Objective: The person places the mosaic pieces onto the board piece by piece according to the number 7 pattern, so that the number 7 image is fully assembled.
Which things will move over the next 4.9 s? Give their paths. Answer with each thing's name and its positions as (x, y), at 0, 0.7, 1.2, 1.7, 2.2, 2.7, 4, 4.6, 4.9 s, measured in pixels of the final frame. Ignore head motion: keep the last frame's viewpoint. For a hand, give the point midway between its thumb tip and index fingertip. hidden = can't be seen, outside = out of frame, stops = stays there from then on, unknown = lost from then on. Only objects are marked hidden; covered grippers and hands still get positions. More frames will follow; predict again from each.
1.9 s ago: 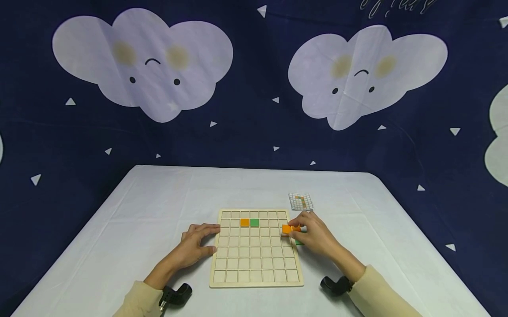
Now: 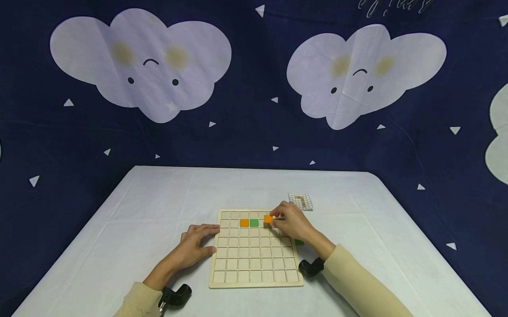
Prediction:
right hand: (271, 220) (267, 220) (266, 222) (266, 223) (266, 224) (266, 222) (287, 222) (298, 226) (303, 229)

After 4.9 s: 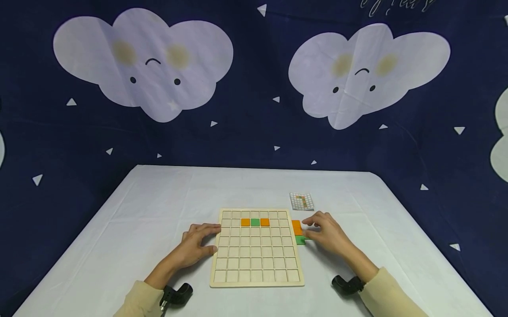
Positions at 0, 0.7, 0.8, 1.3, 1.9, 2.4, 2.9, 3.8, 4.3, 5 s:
green square mosaic tile: hidden (307, 234) (307, 234) (307, 235) (307, 235) (308, 234) (307, 231) (291, 228) (281, 227) (270, 226)
right hand: (304, 229) (308, 234) (308, 234) (310, 235) (310, 236) (311, 235) (310, 232) (294, 230) (283, 229) (273, 227)

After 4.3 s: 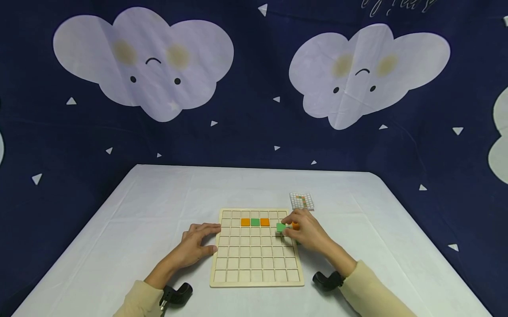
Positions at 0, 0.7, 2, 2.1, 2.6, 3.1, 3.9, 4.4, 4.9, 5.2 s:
green square mosaic tile: (281, 227) (270, 226) (265, 230) stops
right hand: (283, 229) (273, 227) (267, 231) (267, 231) (267, 232) (268, 231) (279, 223) (292, 221) (300, 221) (299, 223)

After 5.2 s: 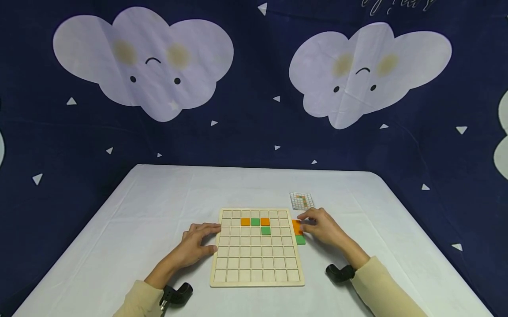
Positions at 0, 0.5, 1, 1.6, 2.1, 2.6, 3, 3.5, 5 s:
orange square mosaic tile: (297, 224) (296, 224) (298, 220) (297, 219) (297, 219) (298, 219) (298, 217) (296, 219) (275, 235)
right hand: (300, 223) (296, 225) (299, 220) (301, 220) (301, 221) (300, 221) (301, 219) (299, 221) (277, 237)

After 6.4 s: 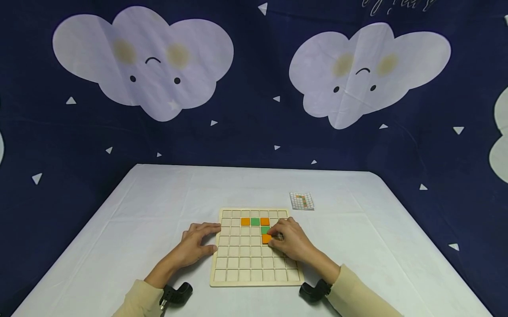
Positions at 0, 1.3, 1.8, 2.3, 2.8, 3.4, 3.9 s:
right hand: (269, 240) (274, 235) (285, 232) (293, 234) (298, 238) (300, 241) (302, 243)

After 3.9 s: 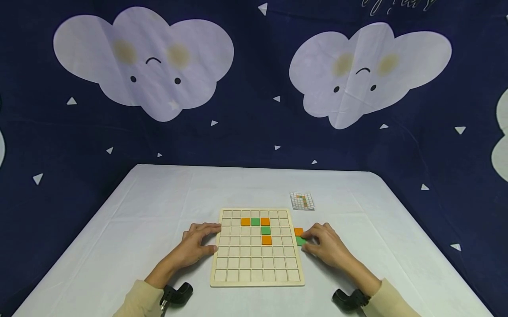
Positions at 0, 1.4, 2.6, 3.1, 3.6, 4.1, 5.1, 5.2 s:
green square mosaic tile: (301, 241) (301, 242) (291, 240) (280, 244) (272, 248) (268, 251) stops
right hand: (302, 243) (305, 245) (295, 242) (283, 247) (275, 250) stops

